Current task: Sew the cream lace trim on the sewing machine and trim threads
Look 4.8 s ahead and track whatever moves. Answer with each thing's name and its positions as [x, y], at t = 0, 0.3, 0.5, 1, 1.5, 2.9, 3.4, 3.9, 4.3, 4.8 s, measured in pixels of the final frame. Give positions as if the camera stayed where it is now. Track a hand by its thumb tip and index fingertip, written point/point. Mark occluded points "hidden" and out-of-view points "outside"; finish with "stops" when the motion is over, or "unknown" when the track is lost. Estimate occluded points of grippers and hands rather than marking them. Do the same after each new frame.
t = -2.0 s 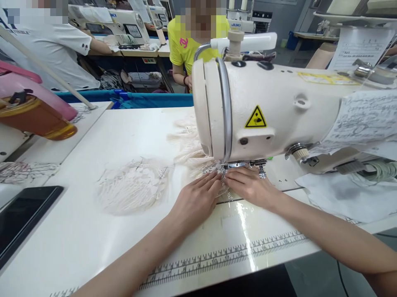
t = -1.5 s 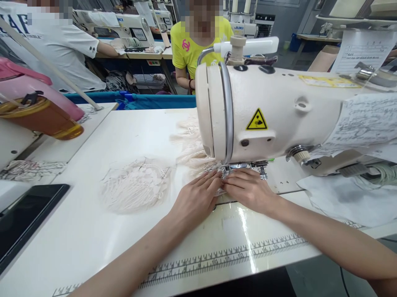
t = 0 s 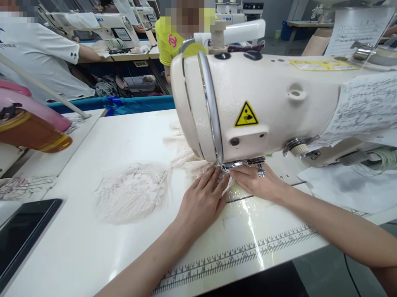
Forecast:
cream lace piece: [208, 172] [208, 171] [208, 169] [202, 170] [202, 173] [209, 171] [206, 168] stops
left hand: [225, 191]/[229, 176] [222, 195]/[230, 179] [219, 193]/[227, 178] [212, 187]/[222, 177] [212, 186]/[219, 185] [220, 191]/[228, 178] [218, 188]/[225, 176] stops
right hand: [239, 174]/[233, 176] [238, 175]/[231, 174] [236, 179]/[225, 181] [229, 183]/[223, 188] [232, 189]/[217, 188] [231, 184]/[224, 191] [231, 183]/[223, 187] [234, 178]/[225, 184] [238, 174]/[229, 175] [233, 170]/[224, 173]

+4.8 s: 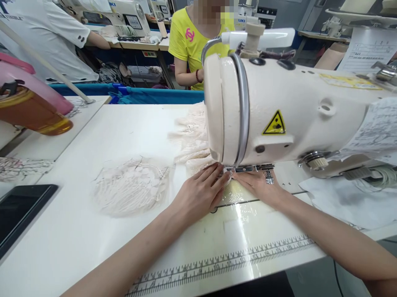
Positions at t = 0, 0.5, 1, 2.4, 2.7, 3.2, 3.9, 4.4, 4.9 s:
cream lace piece: [132, 186] [132, 186] [132, 186] [132, 186] [141, 181] [63, 175] [231, 217] [221, 208] [219, 203]
left hand: [224, 188]/[229, 176] [223, 189]/[225, 176] [224, 187]/[225, 175] [204, 153]/[206, 151] [147, 193]/[143, 185] [41, 170]/[106, 173] [230, 217]/[237, 214] [230, 193]/[234, 178] [227, 189]/[231, 174]
right hand: [238, 173]/[229, 175] [231, 191]/[229, 180] [231, 189]/[228, 174] [243, 170]/[241, 169] [242, 171]/[240, 173] [243, 170]/[239, 171] [245, 185]/[232, 192] [244, 179]/[233, 184] [246, 179]/[233, 179]

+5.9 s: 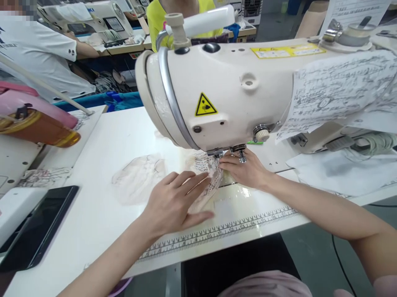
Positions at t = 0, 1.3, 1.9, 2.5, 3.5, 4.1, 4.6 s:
cream lace piece: [205, 177] [210, 172] [209, 170] [210, 169] [204, 165] [203, 162] [203, 162]
left hand: [213, 209]/[212, 181] [202, 180]/[218, 166] [207, 179]/[218, 165] [211, 177]/[218, 164] [205, 175]/[216, 165] [207, 177]/[214, 164] [209, 177]/[213, 163]
right hand: [229, 163]/[221, 167] [222, 170]/[219, 176] [223, 168]/[220, 175] [226, 165]/[223, 169] [221, 170]/[213, 174] [223, 170]/[215, 173] [225, 167]/[217, 170]

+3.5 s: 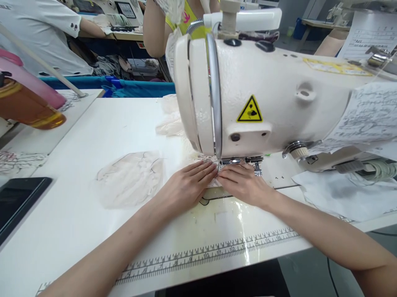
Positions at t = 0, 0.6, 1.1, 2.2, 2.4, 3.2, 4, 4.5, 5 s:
cream lace piece: [211, 172] [209, 168] [210, 168] [209, 167] [210, 165] [212, 169] [192, 155] [201, 159] [198, 157]
left hand: [209, 182]/[221, 173] [212, 185]/[219, 171] [213, 185]/[218, 170] [214, 180]/[219, 167] [213, 176]/[214, 167] [216, 174]/[214, 168] [197, 144]/[199, 146] [207, 169]/[207, 168] [202, 161]/[203, 167]
right hand: [226, 179]/[217, 182] [228, 178]/[220, 181] [231, 175]/[222, 178] [232, 171]/[222, 170] [233, 174]/[221, 170] [228, 180]/[219, 177] [239, 175]/[236, 177] [261, 159]/[253, 162] [261, 161]/[251, 160]

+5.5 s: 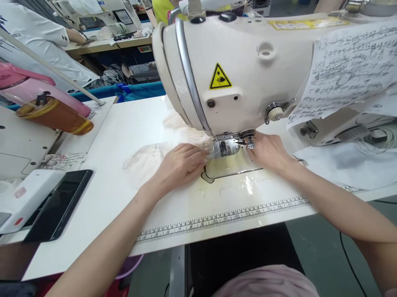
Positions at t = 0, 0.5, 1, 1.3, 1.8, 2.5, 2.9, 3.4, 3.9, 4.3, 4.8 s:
cream lace piece: [189, 136] [189, 136] [189, 136] [189, 136] [196, 186] [201, 186] [201, 186] [185, 188] [173, 197] [174, 198] [175, 199]
cream lace piece: [202, 148] [192, 153] [193, 155] [183, 166] [177, 238] [179, 238] [172, 266] [154, 270] [147, 277] [151, 271] [150, 270]
green thread snips: hidden hidden [207, 162] [221, 165] [208, 197] [201, 221] [233, 199] [209, 181] [192, 190] [185, 188] [187, 185]
left hand: [203, 161]/[205, 163] [203, 165]/[206, 151] [202, 168]/[208, 157] [193, 174]/[203, 167] [191, 256]/[207, 242] [191, 261]/[206, 252] [188, 249]/[190, 243] [164, 205]/[170, 210] [152, 212]/[161, 217] [157, 210]/[166, 209] [152, 209]/[160, 218]
right hand: [252, 143]/[249, 145] [236, 158]/[223, 157] [226, 161]/[220, 164] [226, 167]/[222, 160] [218, 194]/[209, 186] [222, 214]/[216, 212] [243, 189]/[224, 187] [197, 186]/[200, 185] [183, 199]/[189, 195] [173, 192]/[202, 194] [172, 189]/[208, 186]

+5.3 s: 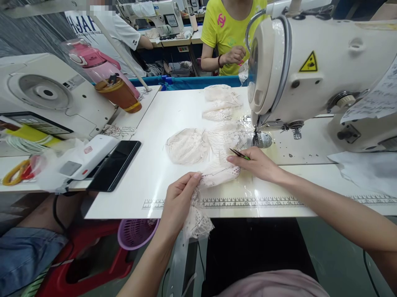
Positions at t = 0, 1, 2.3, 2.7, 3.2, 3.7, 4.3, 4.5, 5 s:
cream lace piece: [220, 171] [216, 167] [213, 169] [223, 192] stops
cream lace piece: [198, 222] [191, 224] [193, 225] [183, 273] [268, 270] [299, 264] [280, 260] [279, 262] [276, 253]
green thread snips: [241, 154] [248, 154] [248, 151] [265, 162] [316, 240] [342, 254] [334, 252] [324, 244] [326, 240]
left hand: [202, 174]/[203, 186] [191, 175]/[193, 184] [189, 172]/[191, 179] [205, 229]/[210, 242] [261, 237]/[273, 230] [270, 231]/[274, 216] [270, 238]/[272, 222] [267, 236]/[269, 221] [259, 229]/[259, 214]
right hand: [224, 161]/[248, 166] [231, 162]/[236, 167] [231, 156]/[235, 167] [249, 172]/[247, 176] [285, 243]/[279, 230] [317, 246]/[321, 259] [304, 252]/[303, 244] [299, 244]/[302, 249] [300, 238]/[303, 244]

